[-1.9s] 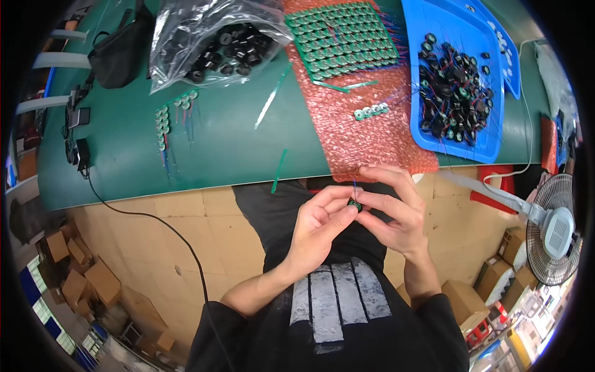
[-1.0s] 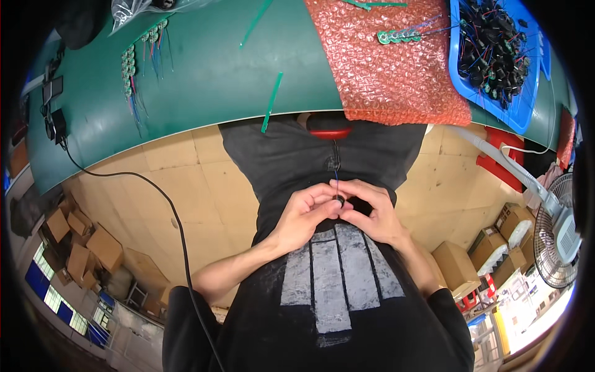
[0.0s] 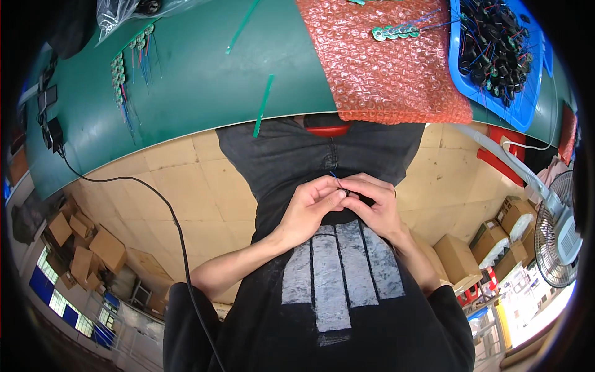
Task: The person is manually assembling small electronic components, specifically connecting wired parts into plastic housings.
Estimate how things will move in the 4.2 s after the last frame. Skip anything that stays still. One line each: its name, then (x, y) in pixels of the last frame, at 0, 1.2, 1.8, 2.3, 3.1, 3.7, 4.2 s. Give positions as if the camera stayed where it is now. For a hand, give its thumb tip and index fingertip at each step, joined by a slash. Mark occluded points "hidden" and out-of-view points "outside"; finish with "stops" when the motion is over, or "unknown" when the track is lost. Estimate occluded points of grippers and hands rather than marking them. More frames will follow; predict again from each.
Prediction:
strip of round green wired circuit boards: (395, 33) (395, 33) (395, 33) (395, 33) (395, 33) (377, 35) (371, 148)
round black plastic housing: (345, 193) (351, 182) (353, 167) (380, 178) hidden hidden hidden
left hand: (339, 190)/(347, 187) (348, 181)/(357, 178) (353, 172)/(362, 160) (382, 191)/(377, 141) outside outside (311, 137)/(309, 112)
right hand: (343, 201)/(339, 181) (349, 191)/(346, 169) (359, 172)/(358, 155) (374, 183)/(384, 164) (511, 74)/(531, 57) (394, 59)/(385, 27) (373, 151)/(387, 143)

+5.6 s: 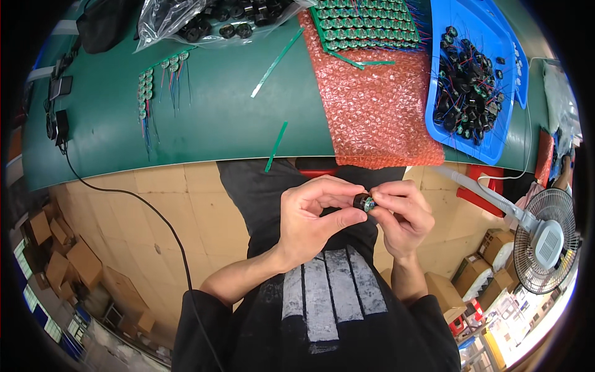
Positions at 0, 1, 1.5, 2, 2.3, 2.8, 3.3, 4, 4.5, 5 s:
strip of round green wired circuit boards: (374, 202) (380, 91) (380, 91) (380, 91) (380, 91) (380, 91) (380, 91) (380, 91) (380, 91) (373, 89)
round black plastic housing: (363, 202) (333, 169) (365, 185) (359, 178) (364, 183) (357, 184) (365, 181) (384, 195) hidden hidden
left hand: (360, 215)/(359, 187) (330, 172)/(327, 157) (359, 183)/(369, 172) (359, 178)/(365, 172) (362, 182)/(374, 175) (356, 185)/(369, 178) (359, 183)/(369, 169) (384, 204)/(390, 168) (247, 49)/(242, 32) (241, 26)/(234, 14)
right hand: (365, 207)/(374, 193) (374, 163)/(382, 127) (365, 194)/(370, 170) (358, 190)/(359, 161) (363, 192)/(365, 167) (357, 195)/(357, 172) (365, 185)/(369, 168) (380, 194)/(391, 183) (509, 111)/(520, 98) (385, 109)/(381, 88)

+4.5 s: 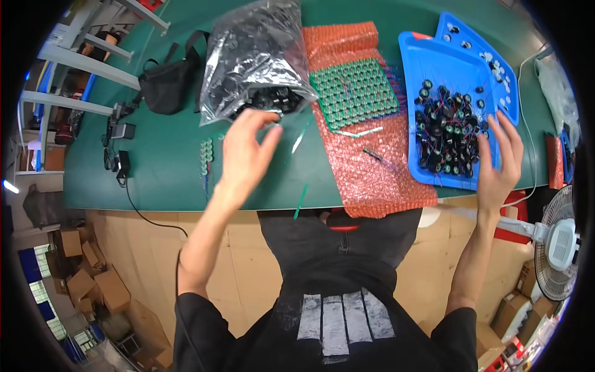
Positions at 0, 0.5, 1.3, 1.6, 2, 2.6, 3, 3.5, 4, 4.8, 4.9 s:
strip of round green wired circuit boards: (373, 154) (367, 151) (374, 171) (378, 212) (374, 214) (362, 223) (378, 222) (376, 236) (372, 237) (367, 145) (367, 145)
round black plastic housing: hidden hidden hidden hidden (271, 123) (326, 185) (360, 228) (369, 236) (363, 239) (343, 222) (359, 227)
left hand: (278, 130)/(274, 118) (273, 109)/(267, 99) (273, 118)/(273, 105) (267, 118)/(263, 107) (272, 132)/(266, 120) (355, 223)/(355, 227) (356, 227)/(364, 216) (363, 241)/(370, 225) (363, 248)/(368, 231) (336, 218)/(340, 211) (353, 225)/(359, 212)
right hand: (483, 136)/(488, 118) (380, 165)/(375, 149) (379, 178)/(380, 168) (380, 220)/(383, 210) (374, 223)/(378, 210) (365, 231)/(368, 223) (375, 229)/(381, 218) (372, 244)/(376, 232) (374, 246)/(373, 238) (370, 202)/(366, 179) (365, 235)/(363, 212)

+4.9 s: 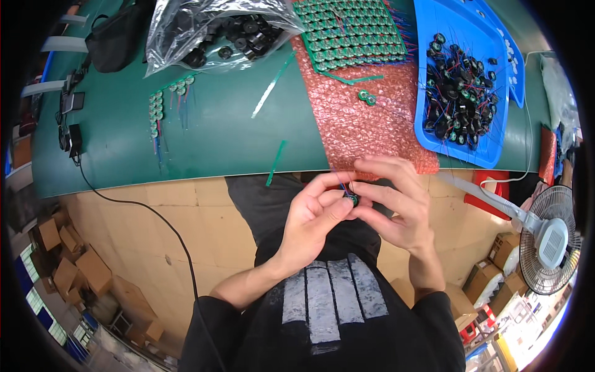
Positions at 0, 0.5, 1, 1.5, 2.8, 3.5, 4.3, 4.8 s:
strip of round green wired circuit boards: (366, 98) (366, 98) (366, 98) (366, 98) (366, 98) (366, 98) (372, 104) (375, 199)
round black plastic housing: (351, 199) (354, 201) (356, 203) (363, 195) (367, 200) hidden hidden hidden
left hand: (343, 196)/(349, 178) (352, 201)/(362, 190) (352, 203)/(362, 195) (354, 194)/(365, 183) (366, 209)/(369, 175) (230, 45)/(226, 28) (268, 163)/(266, 156) (352, 210)/(356, 185)
right hand: (357, 208)/(358, 182) (351, 213)/(349, 185) (352, 214)/(352, 188) (363, 203)/(362, 179) (371, 203)/(376, 190) (372, 181)/(376, 172) (366, 115)/(370, 103) (367, 207)/(377, 191)

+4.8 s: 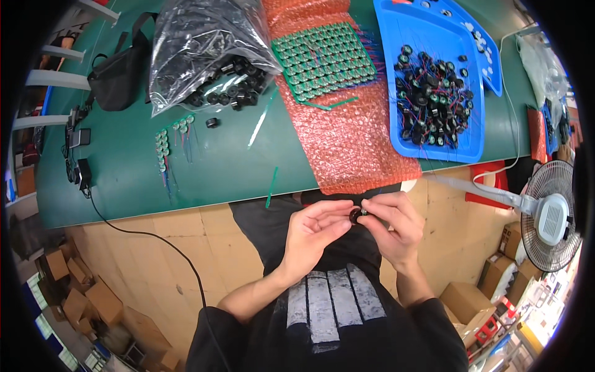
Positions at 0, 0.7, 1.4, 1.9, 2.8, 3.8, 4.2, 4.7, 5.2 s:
strip of round green wired circuit boards: (364, 210) (361, 217) (352, 217) (348, 219) (346, 212) (359, 122) stops
round black plastic housing: (356, 216) (355, 217) (347, 216) (344, 218) (340, 214) (351, 209) (348, 212) stops
left hand: (346, 223)/(348, 200) (346, 225)/(348, 204) (342, 227)/(340, 215) (344, 227)/(338, 207) (336, 215)/(329, 224) (351, 212)/(355, 200) (347, 214)/(350, 203) (343, 213)/(350, 203) (342, 213)/(348, 207)
right hand: (359, 219)/(365, 203) (357, 226)/(364, 216) (353, 225)/(357, 214) (353, 228)/(353, 217) (349, 217)/(346, 205) (355, 218)/(354, 197) (350, 222)/(348, 201) stops

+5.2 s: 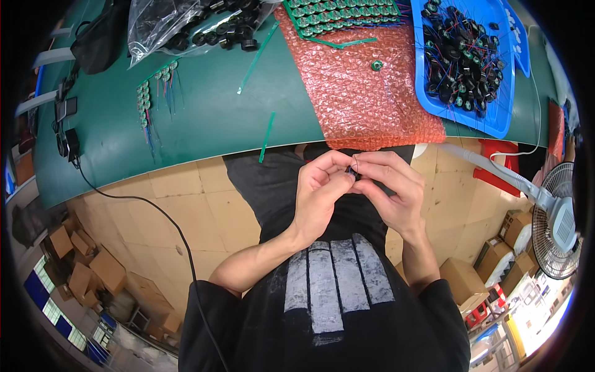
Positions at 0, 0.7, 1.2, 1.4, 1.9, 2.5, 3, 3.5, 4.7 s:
round black plastic housing: (353, 174) (367, 169) (375, 175) (377, 174) (368, 164) (363, 168) (377, 177) (379, 177) (355, 218)
left hand: (349, 173)/(358, 166) (360, 173)/(366, 160) (370, 183)/(372, 155) (371, 181)/(373, 156) (361, 165)/(364, 152) (362, 171)/(369, 164) (374, 185)/(369, 161) (377, 188)/(369, 155) (350, 215)/(360, 212)
right hand: (357, 183)/(355, 163) (373, 176)/(372, 158) (379, 182)/(387, 153) (380, 179)/(383, 158) (370, 178)/(377, 156) (365, 178)/(372, 165) (377, 185)/(391, 168) (378, 183)/(386, 165) (357, 224)/(366, 198)

